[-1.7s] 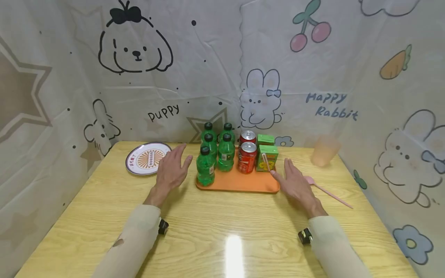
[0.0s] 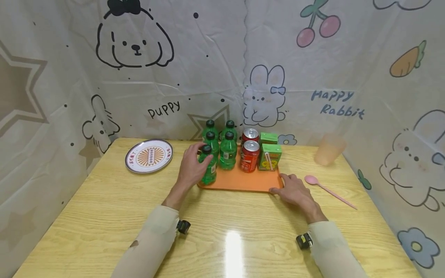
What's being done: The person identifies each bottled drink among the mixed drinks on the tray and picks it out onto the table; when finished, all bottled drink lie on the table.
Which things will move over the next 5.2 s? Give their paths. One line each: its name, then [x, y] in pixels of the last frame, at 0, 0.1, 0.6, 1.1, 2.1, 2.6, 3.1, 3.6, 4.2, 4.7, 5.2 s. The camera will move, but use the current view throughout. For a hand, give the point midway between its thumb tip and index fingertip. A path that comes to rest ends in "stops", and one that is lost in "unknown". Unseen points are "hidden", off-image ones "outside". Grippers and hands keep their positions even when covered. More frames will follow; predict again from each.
green plastic bottle with black cap: [208, 166] [208, 166] [209, 167] [209, 168] [208, 168] [189, 172] [176, 181] [170, 182] [186, 188] [214, 192] [244, 198]
left hand: [209, 149] [209, 150] [210, 150] [212, 151] [213, 161] [193, 164] [179, 172] [174, 174] [191, 178] [220, 184] [249, 189]

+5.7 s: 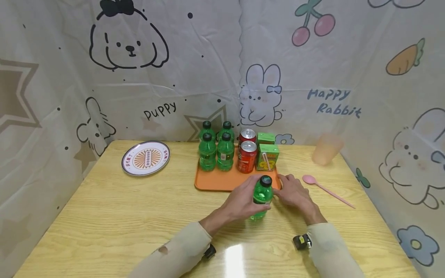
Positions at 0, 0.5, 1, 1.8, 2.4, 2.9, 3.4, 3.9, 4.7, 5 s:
green plastic bottle with black cap: [207, 153] [207, 153] [207, 153] [207, 153] [208, 152] [208, 152] [208, 154] [209, 159] [226, 187] [232, 194]
left hand: [266, 189] [266, 190] [241, 167] [212, 151] [209, 148] [209, 149] [210, 149] [211, 153] [229, 180] [235, 187]

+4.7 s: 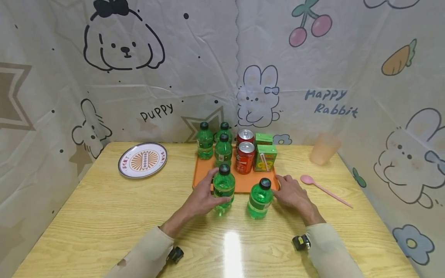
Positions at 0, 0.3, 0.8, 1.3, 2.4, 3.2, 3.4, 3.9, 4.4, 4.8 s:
green plastic bottle with black cap: [224, 188] [230, 196] [236, 199] stops
green plastic bottle with black cap: [223, 152] [223, 152] [223, 152] [223, 152] [223, 152] [224, 155] [225, 157] [222, 161] [215, 167] [213, 179]
left hand: [227, 182] [233, 189] [238, 193] [236, 192] [220, 154] [226, 150] [226, 151] [223, 153] [217, 159] [217, 171]

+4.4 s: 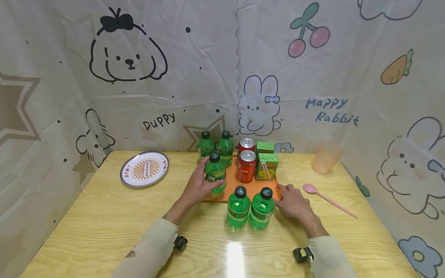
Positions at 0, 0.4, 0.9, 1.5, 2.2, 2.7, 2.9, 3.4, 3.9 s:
green plastic bottle with black cap: [216, 175] [214, 187] [216, 204] [215, 209] stops
left hand: [218, 167] [218, 179] [219, 195] [219, 201] [204, 185] [201, 159] [200, 155] [203, 147] [208, 145]

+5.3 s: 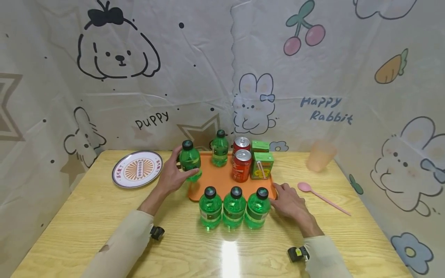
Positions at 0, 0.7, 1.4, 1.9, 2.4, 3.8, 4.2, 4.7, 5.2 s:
green plastic bottle with black cap: [191, 161] [183, 191] [199, 230] [232, 246] [255, 240] [263, 236] stops
left hand: [194, 157] [187, 186] [203, 223] [234, 240] [258, 234] [265, 228] [255, 223] [230, 184] [202, 164]

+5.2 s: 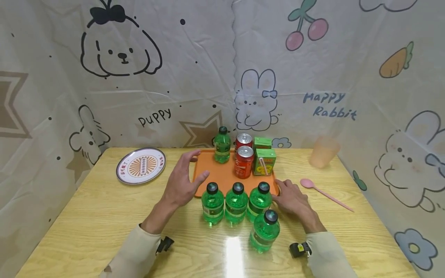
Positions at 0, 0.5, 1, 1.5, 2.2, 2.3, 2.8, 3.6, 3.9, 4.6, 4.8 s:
green plastic bottle with black cap: [222, 146] [222, 146] [222, 146] [222, 146] [220, 150] [218, 152] [202, 156] [186, 189] [183, 202] [210, 226] [220, 232]
left hand: [204, 161] [202, 153] [211, 146] [222, 142] [221, 146] [219, 146] [203, 151] [190, 183] [187, 196] [215, 219] [225, 225]

